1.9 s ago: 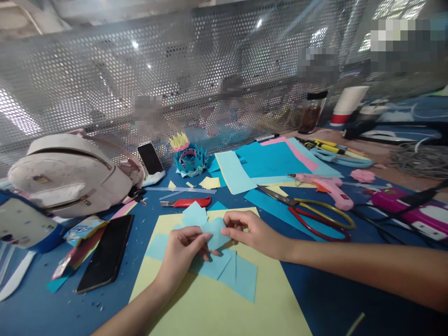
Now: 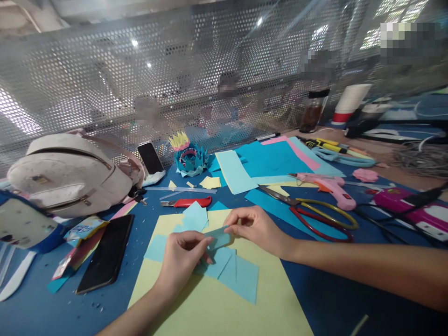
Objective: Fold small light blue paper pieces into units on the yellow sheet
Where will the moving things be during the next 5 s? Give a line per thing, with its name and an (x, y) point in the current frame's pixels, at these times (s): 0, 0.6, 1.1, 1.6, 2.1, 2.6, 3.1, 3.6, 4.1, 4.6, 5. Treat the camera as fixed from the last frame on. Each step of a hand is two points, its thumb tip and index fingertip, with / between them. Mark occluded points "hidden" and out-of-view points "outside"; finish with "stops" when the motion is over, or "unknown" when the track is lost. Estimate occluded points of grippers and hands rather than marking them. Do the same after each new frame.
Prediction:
small folded light blue paper: (219, 238) (219, 238) (214, 233) (214, 233) (212, 231) (214, 233) (219, 238) (215, 245) (223, 246) (222, 249) (218, 253)
left hand: (213, 235)/(214, 251) (213, 235)/(213, 252) (210, 232)/(210, 250) (209, 232)/(209, 249) (207, 230)/(207, 249) (209, 230)/(208, 248) (215, 236)/(211, 256) (215, 239)/(210, 231) (212, 234)/(207, 237) (218, 238)/(218, 235) (219, 240)/(212, 238)
right hand: (221, 229)/(227, 231) (222, 227)/(225, 227) (219, 231)/(226, 228) (219, 231)/(227, 232) (219, 233)/(226, 232) (219, 241)/(223, 232) (220, 226)/(227, 229) (225, 228)/(217, 229) (221, 240)/(230, 246) (220, 240)/(224, 245) (238, 234)/(222, 252)

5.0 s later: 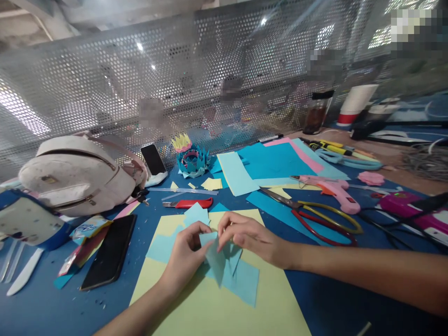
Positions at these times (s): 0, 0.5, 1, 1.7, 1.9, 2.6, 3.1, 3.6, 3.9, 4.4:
small folded light blue paper: (218, 254) (218, 248) (217, 238) (218, 237) (219, 236) (221, 237) (223, 240) (219, 237) (216, 233) (214, 233)
left hand: (219, 241)/(212, 240) (226, 240)/(218, 243) (219, 236)/(213, 241) (216, 237)/(213, 238) (213, 231)/(210, 234) (213, 233)/(212, 237) (215, 237)/(215, 241) (211, 231)/(209, 236) (208, 229)/(206, 234) (206, 227)/(203, 233)
right hand: (237, 236)/(221, 253) (219, 252)/(229, 237) (220, 240)/(218, 224) (218, 239)/(223, 227) (219, 238)/(224, 226) (220, 236)/(233, 238) (220, 227)/(226, 229) (220, 232)/(232, 238) (220, 232)/(230, 236) (223, 234)/(233, 237)

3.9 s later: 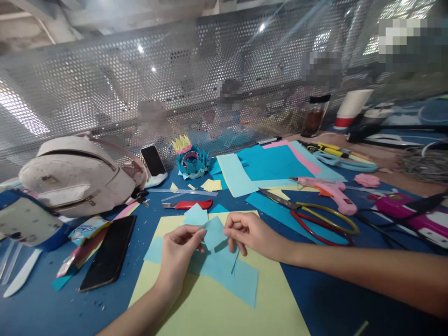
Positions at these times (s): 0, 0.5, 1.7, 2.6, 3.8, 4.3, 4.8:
small folded light blue paper: (216, 233) (214, 233) (218, 248) (227, 257) (226, 254) (225, 253) (221, 241)
left hand: (208, 229)/(206, 234) (206, 227)/(203, 233) (217, 236)/(214, 249) (222, 245)/(222, 248) (221, 245)/(220, 241) (219, 240)/(215, 247) (219, 237)/(207, 248)
right hand: (220, 232)/(230, 236) (223, 234)/(232, 237) (221, 245)/(218, 237) (222, 247)/(226, 255) (222, 243)/(225, 251) (220, 239)/(226, 243) (221, 238)/(234, 235)

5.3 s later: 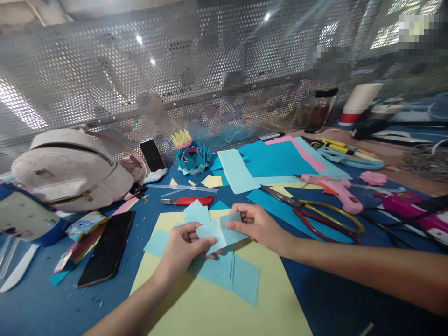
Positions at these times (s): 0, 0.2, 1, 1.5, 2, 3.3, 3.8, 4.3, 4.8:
small folded light blue paper: (221, 232) (218, 225) (217, 230) (222, 217) (222, 226) (225, 224) (225, 224) (224, 214) (221, 244)
small light blue paper square: (221, 267) (221, 267) (221, 267) (221, 267) (221, 267) (219, 276) (217, 279) (206, 243) (215, 251)
left hand: (221, 236)/(213, 236) (216, 229)/(209, 233) (215, 229)/(214, 227) (190, 238)/(192, 233) (178, 253)/(178, 238) (210, 276)/(214, 277) (199, 273)/(215, 282) (207, 246)/(206, 220) (206, 259)/(219, 221)
right hand: (224, 227)/(232, 223) (225, 225)/(229, 222) (225, 227)/(223, 234) (227, 217)/(223, 201) (227, 216)/(227, 216) (229, 215)/(230, 213) (228, 215)/(229, 212) (231, 212)/(229, 205) (222, 236)/(218, 231)

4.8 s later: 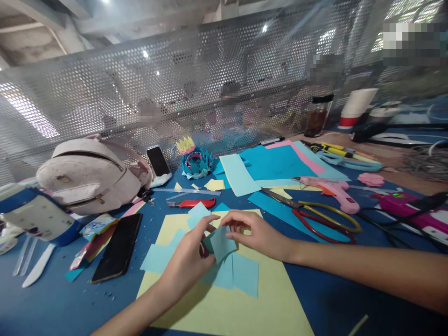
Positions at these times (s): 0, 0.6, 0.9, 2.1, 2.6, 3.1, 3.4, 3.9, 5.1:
small folded light blue paper: (223, 242) (221, 238) (209, 220) hidden hidden hidden hidden hidden hidden
small light blue paper square: (217, 244) (219, 240) (208, 222) hidden hidden hidden hidden hidden hidden
long light blue paper strip: (241, 274) (241, 274) (241, 274) (219, 240) (224, 259) (223, 237) (222, 236) (216, 229) (212, 222)
left hand: (209, 256)/(221, 221) (221, 241)/(220, 225) (200, 217)/(201, 210) (187, 215)/(185, 217) (221, 235)/(220, 221) (226, 238)/(220, 220) (224, 236)/(222, 218) (218, 232)/(217, 218) (210, 226)/(209, 216)
right hand: (223, 234)/(220, 230) (226, 230)/(220, 228) (227, 224)/(221, 220) (226, 230)/(219, 220) (229, 273)/(229, 257) (227, 222)/(236, 224) (226, 227)/(228, 215) (224, 223)/(232, 219) (226, 212)/(239, 221)

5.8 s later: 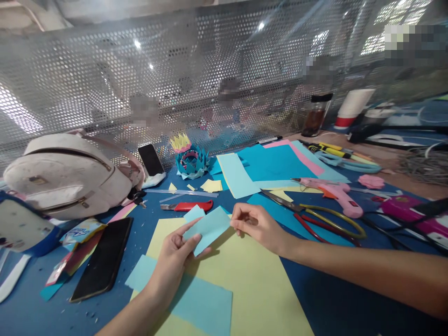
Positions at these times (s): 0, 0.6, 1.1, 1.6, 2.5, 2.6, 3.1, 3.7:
long light blue paper strip: (208, 231) (218, 244) (218, 266) (235, 276) (221, 257) (220, 252) (218, 237) (217, 237)
left hand: (204, 231)/(202, 221) (209, 234)/(203, 252) (204, 231)/(214, 235) (220, 263)/(214, 268) (224, 256)/(218, 224) (223, 255)/(214, 218) (215, 241)/(212, 235) (217, 242)/(212, 235)
right hand: (227, 223)/(237, 226) (238, 237)/(230, 238) (229, 256)/(230, 256) (243, 223)/(258, 264) (228, 247)/(220, 230) (229, 240)/(220, 224) (228, 232)/(231, 226) (228, 230)/(230, 226)

